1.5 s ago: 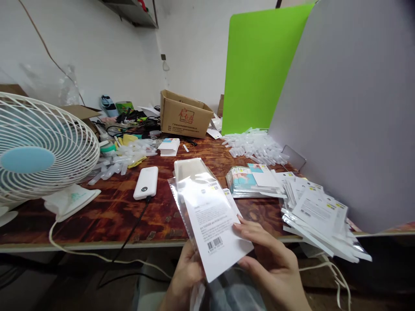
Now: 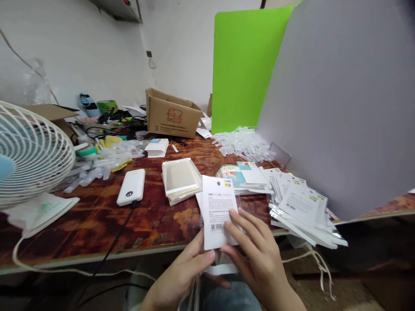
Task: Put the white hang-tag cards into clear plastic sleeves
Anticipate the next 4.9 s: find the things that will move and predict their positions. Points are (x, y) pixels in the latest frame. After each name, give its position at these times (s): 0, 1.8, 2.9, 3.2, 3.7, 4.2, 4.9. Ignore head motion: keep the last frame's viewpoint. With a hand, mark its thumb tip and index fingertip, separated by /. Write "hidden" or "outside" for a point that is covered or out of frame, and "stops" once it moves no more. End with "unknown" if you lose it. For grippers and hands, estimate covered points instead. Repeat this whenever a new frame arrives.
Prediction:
white hang-tag card: (220, 212) (296, 204) stops
clear plastic sleeve: (220, 225) (294, 208) stops
white hang-tag card: hidden hidden (184, 278) (180, 276) (191, 238) (187, 223) (182, 214)
clear plastic sleeve: hidden (136, 229) (163, 231) (159, 234) (184, 248) (182, 240) (175, 231)
left hand: (214, 251)/(222, 222) (136, 222)/(75, 214) (154, 223)/(150, 201) (147, 225)/(147, 203) (165, 231)/(172, 209) (163, 223)/(167, 199) (159, 218)/(163, 203)

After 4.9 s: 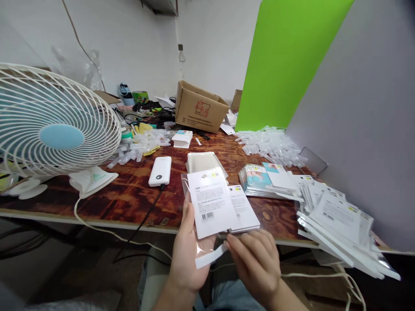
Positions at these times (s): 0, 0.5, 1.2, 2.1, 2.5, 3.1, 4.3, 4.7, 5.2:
white hang-tag card: (213, 203) (210, 206) (206, 210) (210, 246) (208, 246) (213, 252) (217, 256) (225, 247) (227, 248)
clear plastic sleeve: (206, 218) (202, 218) (198, 221) (152, 197) (185, 210) (193, 217) (199, 239) (195, 237) (167, 211)
left hand: (192, 203)/(193, 190) (191, 211)/(197, 200) (193, 217)/(189, 205) (151, 199)/(145, 188) (198, 214)/(200, 221) (206, 219)/(190, 233) (205, 224)/(203, 234) (195, 218)/(201, 221) (187, 217)/(171, 198)
right hand: (235, 245)/(226, 245) (226, 229)/(220, 236) (222, 234)/(221, 236) (228, 268)/(221, 256) (227, 266)/(222, 260) (232, 272)/(232, 277) (237, 272)/(234, 265) (243, 266)/(240, 262) (247, 258)/(244, 249)

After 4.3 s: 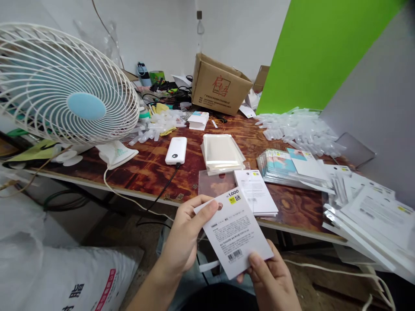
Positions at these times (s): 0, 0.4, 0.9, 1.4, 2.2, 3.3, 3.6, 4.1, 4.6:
white hang-tag card: (233, 232) (241, 225) (242, 227) (240, 217) (248, 217) (395, 209) (377, 197) stops
clear plastic sleeve: (216, 212) (211, 210) (184, 181) (199, 198) (244, 224) (381, 218) (371, 210) stops
white hang-tag card: (255, 192) (255, 192) (255, 192) (255, 192) (255, 192) (255, 192) (255, 191) (272, 196) (267, 192)
clear plastic sleeve: hidden hidden hidden hidden hidden (226, 147) (223, 149) (216, 142) (203, 148)
left hand: (221, 200)/(218, 209) (211, 194)/(216, 198) (203, 190)/(188, 171) (224, 202)/(210, 180) (247, 234)/(245, 213) (217, 152)/(206, 146) (207, 149)/(204, 151) (206, 143)/(205, 147) (198, 155)/(201, 147)
right hand: (252, 251)/(248, 244) (258, 247)/(254, 243) (263, 240)/(259, 232) (256, 239)/(253, 229) (264, 239)/(255, 238) (341, 224)/(363, 208) (263, 214)/(252, 198) (290, 219)/(276, 206) (279, 218)/(269, 203)

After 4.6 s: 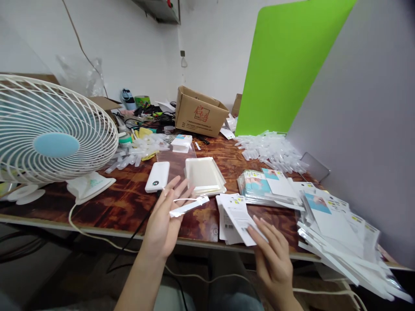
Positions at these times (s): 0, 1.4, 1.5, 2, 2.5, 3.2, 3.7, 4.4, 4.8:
white hang-tag card: (244, 219) (232, 236) (232, 235) (255, 233) (354, 238) stops
clear plastic sleeve: (180, 181) (232, 242) (233, 243) (259, 248) (351, 243) stops
white hang-tag card: (229, 219) (229, 219) (229, 219) (229, 219) (229, 219) (235, 220) (241, 222) (239, 224) (239, 225)
clear plastic sleeve: hidden hidden hidden hidden (202, 172) (200, 173) (198, 170) (201, 171) (196, 159)
left hand: (176, 187)/(180, 178) (215, 249)/(229, 236) (214, 247)/(228, 234) (234, 248)/(252, 242) (192, 177)/(187, 181) (186, 173)/(184, 176) (186, 168)/(186, 170) (187, 168)/(187, 170) (182, 164)/(183, 167)
right hand: (257, 245)/(246, 231) (237, 280)/(234, 250) (239, 279)/(235, 252) (278, 270)/(269, 250) (270, 243)/(277, 220) (252, 248)/(239, 236) (258, 249)/(244, 237) (250, 252)/(240, 240) (251, 252)/(241, 240)

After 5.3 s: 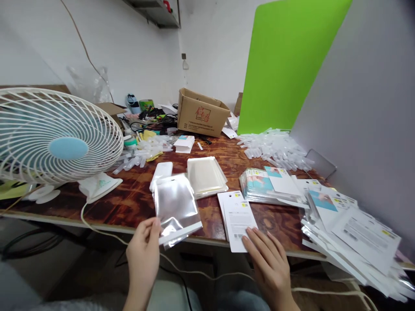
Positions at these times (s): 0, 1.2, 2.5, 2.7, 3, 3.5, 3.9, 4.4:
white hang-tag card: (241, 222) (194, 279) (201, 259) (202, 257) (220, 239) (229, 224) (246, 222) (336, 219)
clear plastic sleeve: (176, 207) (172, 213) (175, 210) (180, 203) (206, 209) (224, 238) (244, 241) (335, 224)
left hand: (162, 218)/(161, 220) (158, 216)/(159, 221) (163, 208)/(165, 215) (168, 212)/(176, 209) (190, 241)/(199, 226) (206, 246)/(212, 232) (234, 254)/(242, 243) (165, 213)/(145, 210)
right hand: (257, 251)/(243, 240) (216, 298)/(209, 298) unknown

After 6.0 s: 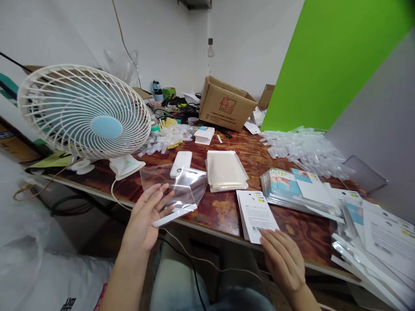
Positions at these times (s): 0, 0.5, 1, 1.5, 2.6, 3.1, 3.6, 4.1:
white hang-tag card: (259, 216) (259, 227) (249, 242) (237, 261) (230, 238) (286, 225) (398, 255) (398, 255)
clear plastic sleeve: (170, 194) (172, 212) (183, 201) (208, 223) (227, 246) (282, 238) (394, 259) (394, 259)
left hand: (163, 193)/(159, 187) (178, 193)/(179, 191) (188, 191)/(182, 183) (202, 198)/(202, 191) (222, 235)/(221, 223) (214, 220)/(222, 219) (178, 193)/(173, 191) (178, 192)/(178, 194)
right hand: (268, 248)/(259, 241) (268, 263)/(262, 259) unknown

